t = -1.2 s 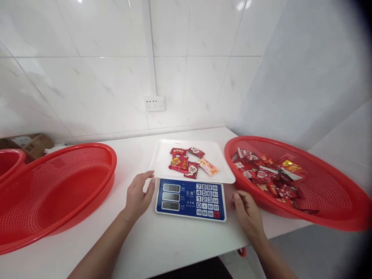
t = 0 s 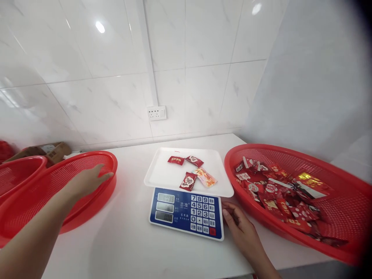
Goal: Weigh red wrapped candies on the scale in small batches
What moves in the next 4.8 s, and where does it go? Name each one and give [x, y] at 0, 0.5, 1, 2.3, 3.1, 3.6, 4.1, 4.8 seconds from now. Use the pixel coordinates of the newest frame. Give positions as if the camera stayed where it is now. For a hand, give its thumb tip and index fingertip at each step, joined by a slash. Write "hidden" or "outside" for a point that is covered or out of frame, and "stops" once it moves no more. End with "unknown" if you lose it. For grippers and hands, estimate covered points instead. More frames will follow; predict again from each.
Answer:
red plastic basket: [55, 194] [87, 173] stops
red candy with white lettering: [176, 160] [176, 160] [152, 147] [105, 181] hidden hidden hidden hidden
dark red candy with white logo: [195, 161] [195, 161] [195, 161] [195, 160] [164, 151] [114, 165] stops
left hand: [113, 174]/[106, 168] [152, 161]/[153, 153] [153, 151]/[154, 145] [196, 164]/[196, 158] [158, 153]/[161, 153] unknown
right hand: [223, 210]/[220, 204] [222, 210]/[220, 203] [223, 210]/[221, 203] [226, 210]/[224, 203] [224, 211]/[223, 204] [224, 212]/[222, 206] [269, 199]/[261, 183] unknown

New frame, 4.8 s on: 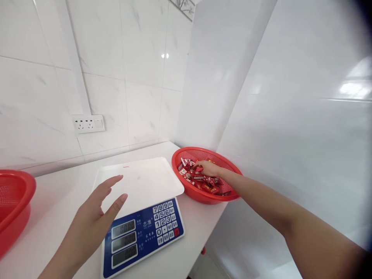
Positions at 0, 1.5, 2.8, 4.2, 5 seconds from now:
red candy with round white emblem: hidden [144, 179] [111, 209] [107, 196] [143, 195]
red candy with gold lettering: hidden [133, 165] [131, 172] [147, 175] [149, 176]
small red candy: hidden hidden [114, 189] [134, 179] [134, 179]
left hand: [125, 196]/[121, 178] [112, 184]/[119, 175] [104, 181]/[111, 186] [106, 193]/[87, 173] [98, 187]/[60, 165]

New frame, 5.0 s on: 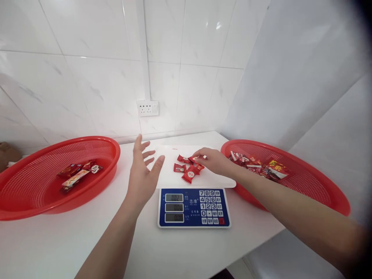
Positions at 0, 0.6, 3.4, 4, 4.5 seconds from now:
red and white patterned candy: hidden hidden hidden [208, 150] [189, 165]
left hand: [164, 157]/[140, 134] [155, 153]/[132, 132] [171, 161]/[157, 139] [170, 161]/[159, 140] [152, 153]/[135, 134]
right hand: [197, 160]/[192, 160] [200, 179]/[191, 169] unknown

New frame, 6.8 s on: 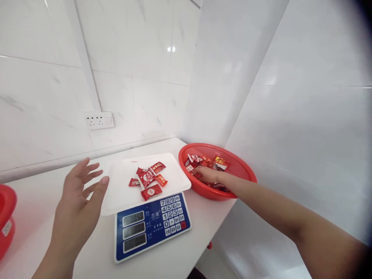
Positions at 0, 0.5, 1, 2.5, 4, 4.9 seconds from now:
red plastic basket with sticker: [6, 219] [6, 219] [6, 219] outside [24, 228] [24, 228]
left hand: [110, 176]/[89, 157] [105, 179]/[86, 159] [94, 178]/[61, 158] [15, 238]/outside [138, 184]/[140, 183] [104, 182]/[100, 178]
right hand: [201, 180]/[196, 179] [176, 161]/[167, 154] [199, 185]/[199, 176] [195, 200]/[191, 199] stops

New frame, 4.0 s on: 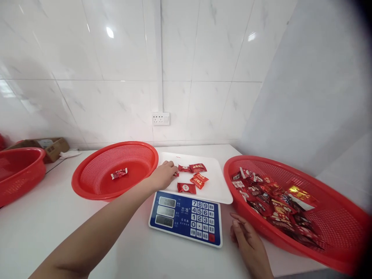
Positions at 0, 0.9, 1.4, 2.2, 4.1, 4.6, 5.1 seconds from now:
left hand: [176, 175]/[179, 175] [154, 163]/[152, 159] [211, 183]/[206, 169] [165, 155]/[164, 156] unknown
right hand: [233, 221]/[230, 216] [233, 220]/[228, 216] [233, 220]/[228, 216] [232, 221]/[227, 216] [286, 210]/[276, 198] unknown

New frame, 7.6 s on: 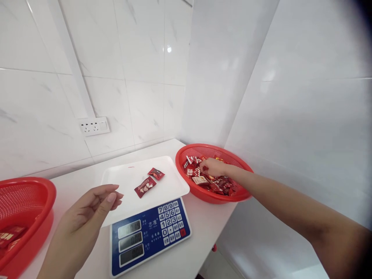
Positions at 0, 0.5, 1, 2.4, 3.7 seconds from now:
cream and red candy: hidden hidden hidden [203, 173] [131, 186]
red candy with white edges: hidden hidden hidden [201, 161] [173, 181]
left hand: [113, 195]/[112, 189] [113, 198]/[113, 191] [113, 200]/[114, 191] [105, 201]/[109, 190] [108, 200]/[112, 191]
right hand: [205, 172]/[203, 174] [200, 186]/[188, 177] [207, 190]/[202, 182] [208, 170]/[208, 169] [164, 170]/[160, 168]

